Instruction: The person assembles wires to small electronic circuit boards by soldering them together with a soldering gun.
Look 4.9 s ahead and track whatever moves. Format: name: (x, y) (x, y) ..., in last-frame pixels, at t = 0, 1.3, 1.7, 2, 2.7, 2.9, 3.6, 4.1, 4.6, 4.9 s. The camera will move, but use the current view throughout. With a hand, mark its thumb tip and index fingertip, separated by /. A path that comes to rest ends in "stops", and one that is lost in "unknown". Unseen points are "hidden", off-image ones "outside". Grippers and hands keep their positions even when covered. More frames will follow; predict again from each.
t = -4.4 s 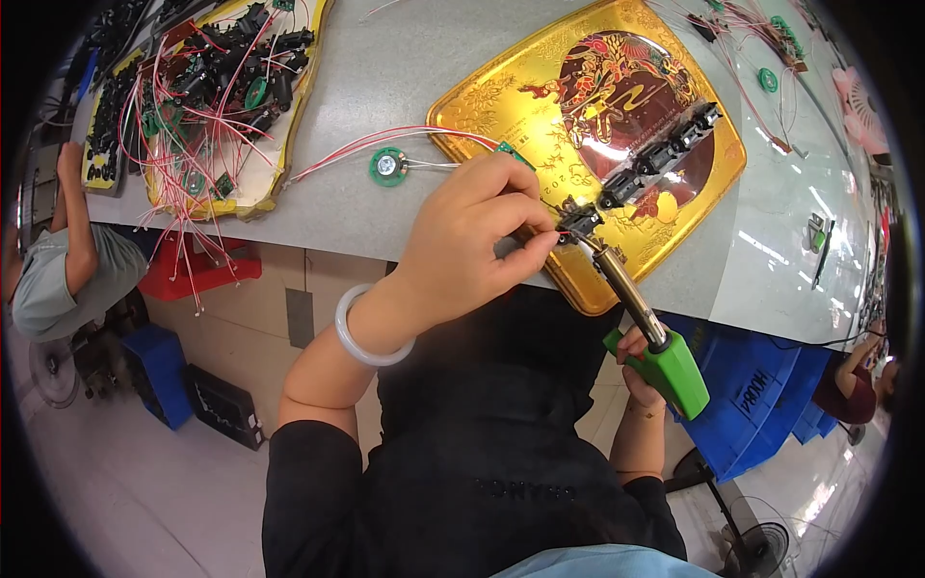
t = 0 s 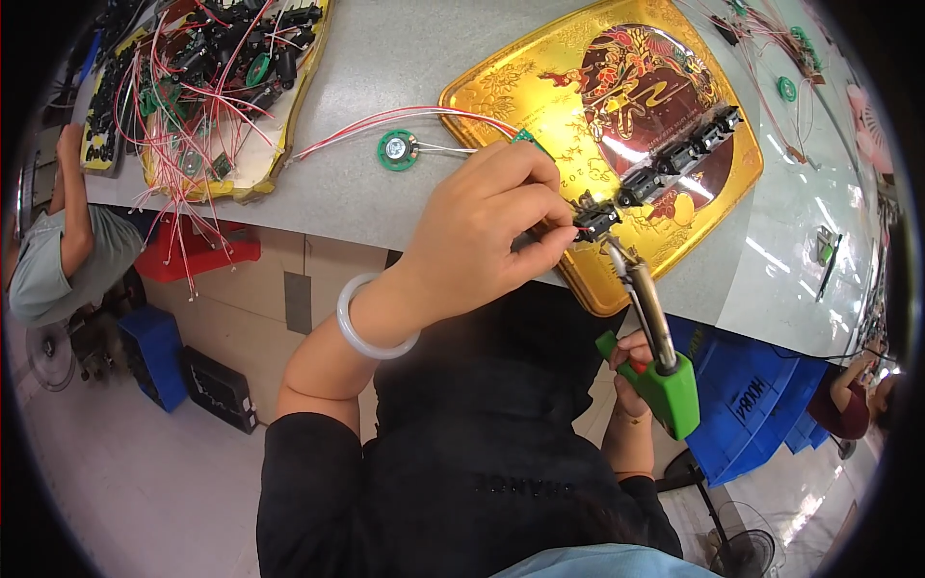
green soldering gun: (666, 384) (743, 348) (758, 338) (750, 325) (719, 353) (774, 337) (753, 356) (728, 354) (730, 350) (731, 345)
small black plastic component: (596, 218) (595, 218) (614, 224) (612, 223) hidden hidden hidden hidden hidden hidden
right hand: (623, 361)/(631, 354) (675, 380)/(705, 312) (684, 378)/(718, 301) (677, 371)/(711, 289) (642, 393)/(680, 317) (706, 369)/(744, 301) (689, 379)/(731, 318) (668, 379)/(703, 321) (670, 381)/(705, 317) (668, 377)/(706, 314)

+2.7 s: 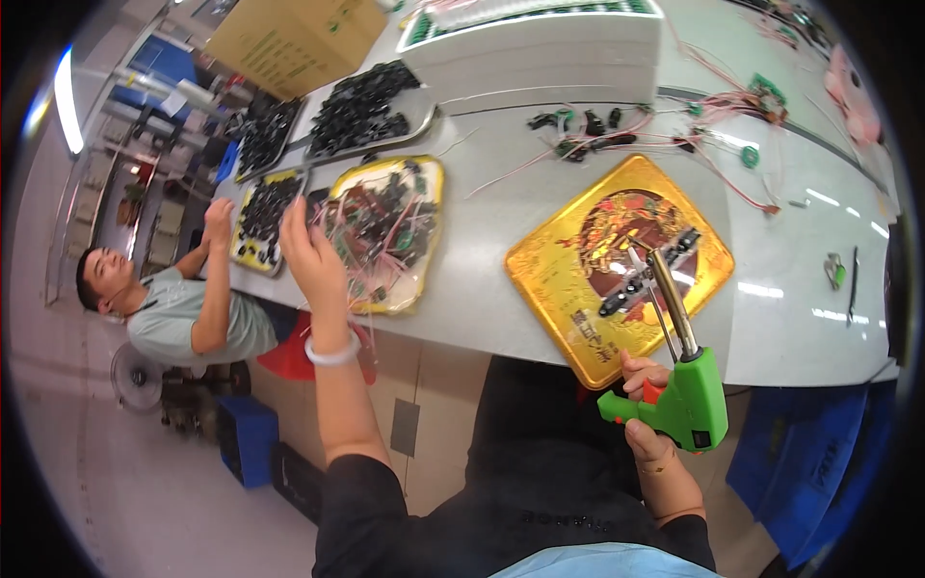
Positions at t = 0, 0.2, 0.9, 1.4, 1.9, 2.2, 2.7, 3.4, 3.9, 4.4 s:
green soldering gun: (689, 396) (742, 372) (728, 394) (714, 401) (713, 396) (711, 392) (707, 398) (721, 424) (671, 464) (669, 467)
green circuit board with wires and speaker: (565, 147) (565, 147) (560, 148) (559, 149) (563, 151) (544, 163) (474, 148) (519, 431) (570, 450) (582, 452)
left hand: (318, 229)/(304, 200) (515, 301)/(507, 262) (535, 131)/(547, 115) (547, 148)/(560, 140) (481, 76)/(490, 82) (540, 114)/(529, 123) (487, 120)/(483, 132) (528, 374)/(526, 377) (573, 402)/(571, 408) (585, 477)/(593, 445)
right hand: (629, 433)/(651, 376) (679, 409)/(705, 353) (670, 422)/(699, 370) (660, 428)/(682, 379) (659, 427)/(681, 375) (656, 424)/(680, 372) (653, 422)/(675, 371) (650, 450)/(686, 389) (587, 472)/(614, 439) (594, 461)/(608, 450)

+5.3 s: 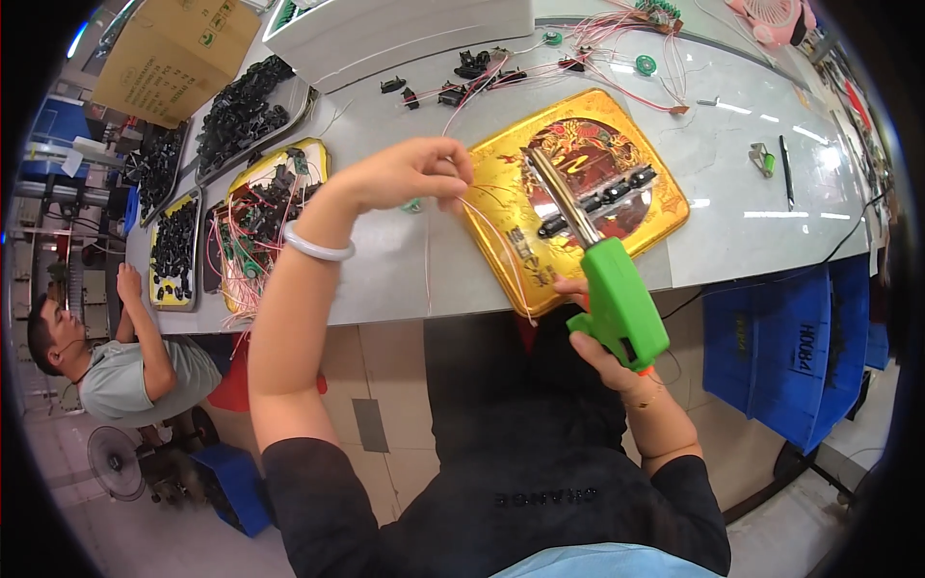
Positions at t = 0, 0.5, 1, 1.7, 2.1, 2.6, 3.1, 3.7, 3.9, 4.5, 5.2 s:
green soldering gun: (619, 293) (666, 289) (670, 286) (674, 246) (666, 291) (673, 288) (680, 344) (674, 351) (673, 352) (668, 355) (665, 355)
gold square tin lid: (571, 197) (571, 197) (571, 197) (571, 197) (571, 197) (557, 198) (546, 198) stops
green circuit board with wires and speaker: (448, 191) (448, 188) (363, 102) (500, 187) (486, 177) (477, 205) (509, 214) (520, 223) stops
left hand: (466, 191)/(470, 185) (459, 180)/(468, 181) (388, 115)/(386, 98) (520, 207)/(516, 195) (515, 181)/(508, 189) (496, 225)/(482, 232) (539, 217)/(532, 219) stops
right hand: (570, 336)/(575, 284) (622, 329)/(621, 275) (628, 327)/(628, 270) (615, 294)/(626, 234) (605, 327)/(607, 273) (624, 326)/(612, 277) (644, 350)/(643, 331) (631, 352)/(640, 345) (631, 352)/(639, 345) (622, 356)/(630, 347) (617, 360)/(625, 347)

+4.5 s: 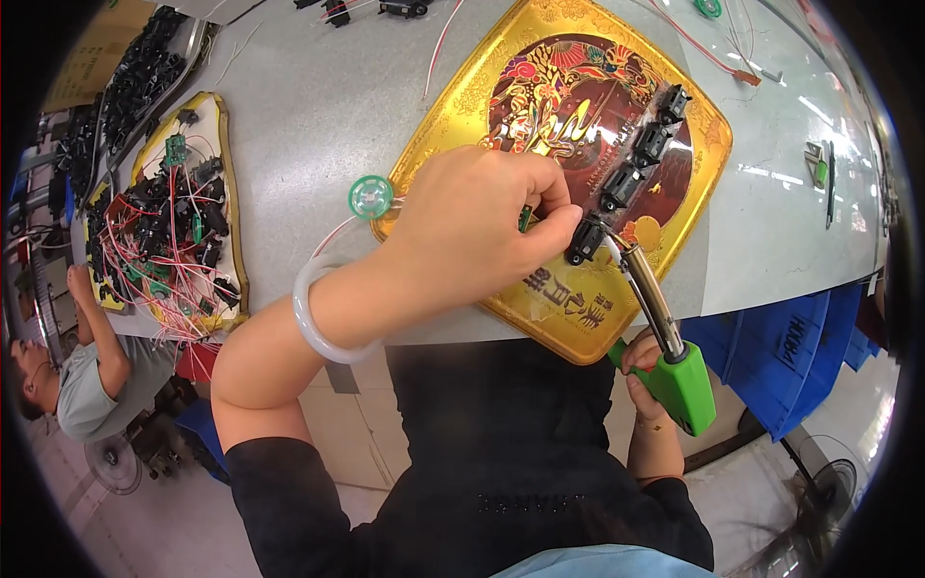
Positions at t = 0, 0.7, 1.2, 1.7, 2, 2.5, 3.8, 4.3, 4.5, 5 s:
green soldering gun: (681, 383) (678, 383) (683, 389) (680, 394) (681, 395) (723, 370) (688, 380) (684, 373) stops
green circuit board with wires and speaker: (525, 218) (526, 217) (523, 216) (523, 213) (517, 212) (529, 215) (488, 180) (483, 170) (481, 169) (475, 165)
left hand: (561, 216)/(543, 218) (564, 216)/(545, 215) (563, 217)/(544, 216) (565, 219)/(545, 214) (570, 236)/(563, 223) (543, 244)/(553, 239) (537, 235)/(522, 228) (531, 232)/(513, 228) stops
right hand: (628, 371)/(639, 366) (620, 375)/(634, 365) (631, 385)/(647, 358) (632, 389)/(645, 362) (632, 391)/(648, 363) (647, 402)/(669, 356) (639, 381)/(647, 354) (641, 354)/(640, 348) stops

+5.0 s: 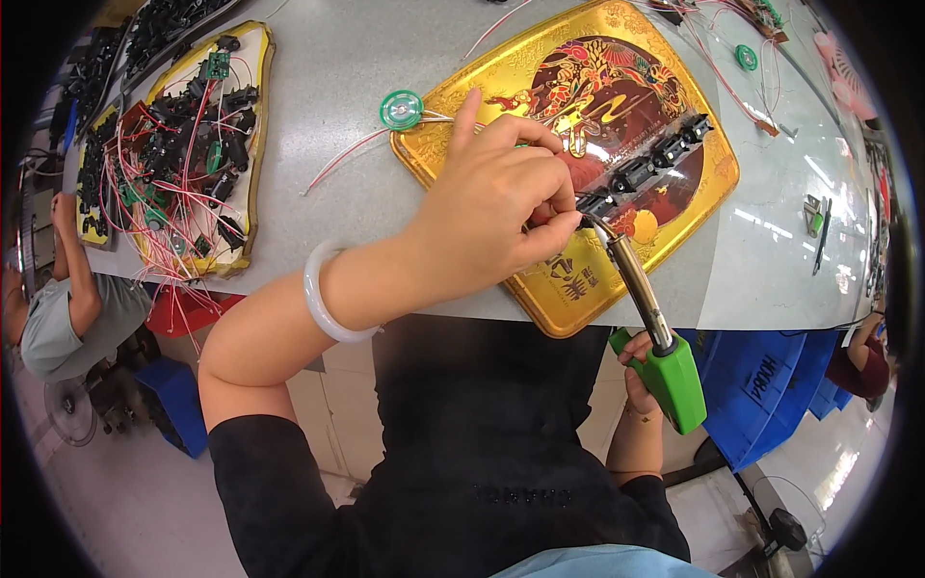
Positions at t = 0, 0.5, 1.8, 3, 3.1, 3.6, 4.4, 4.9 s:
green soldering gun: (671, 377) (668, 379) (669, 377) (677, 378) (676, 377) (669, 383) (664, 382) (711, 372)
right hand: (633, 357)/(634, 351) (627, 358)/(632, 348) (621, 355)/(626, 349) (626, 374)/(636, 357) (626, 372)/(633, 358) (625, 360)/(630, 352) (621, 359)/(628, 348) (652, 380)/(676, 347)

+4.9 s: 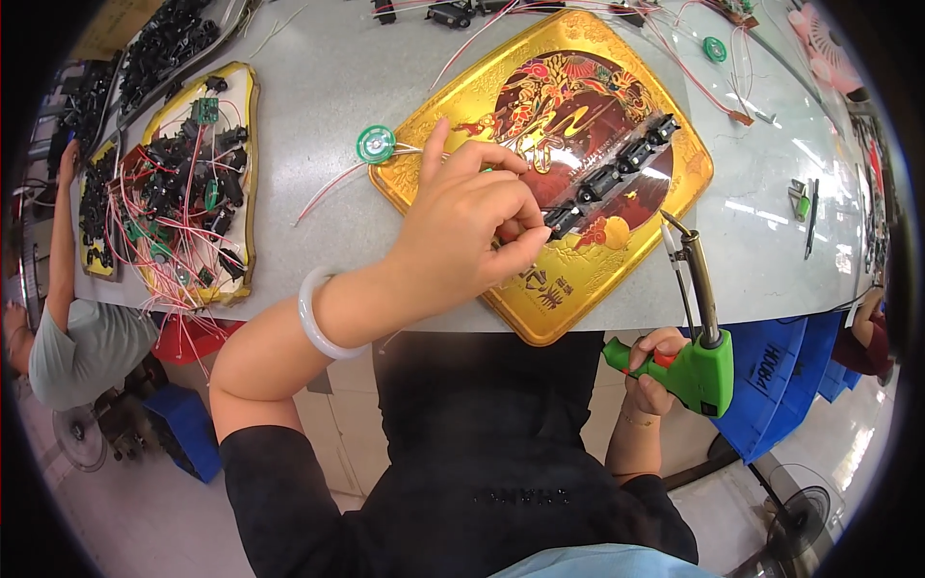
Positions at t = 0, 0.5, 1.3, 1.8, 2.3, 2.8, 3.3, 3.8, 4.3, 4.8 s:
green soldering gun: (701, 368) (697, 364) (693, 365) (691, 360) (691, 364) (688, 356) (693, 362) (706, 367) (741, 418) (648, 426)
green circuit board with wires and speaker: hidden hidden hidden hidden outside outside outside outside hidden (562, 459)
left hand: (537, 234)/(523, 232) (537, 238)/(522, 234) (535, 239)/(523, 235) (531, 233)/(517, 231) (475, 290)/(507, 207) (359, 185)/(357, 170) outside outside unknown
right hand: (642, 381)/(664, 347) (640, 381)/(660, 341) (637, 382)/(655, 343) (635, 379)/(652, 341) (635, 382)/(653, 341) (642, 383)/(653, 338) (648, 393)/(662, 341) (660, 395)/(680, 346) (673, 431)/(713, 377) (549, 430)/(595, 417)

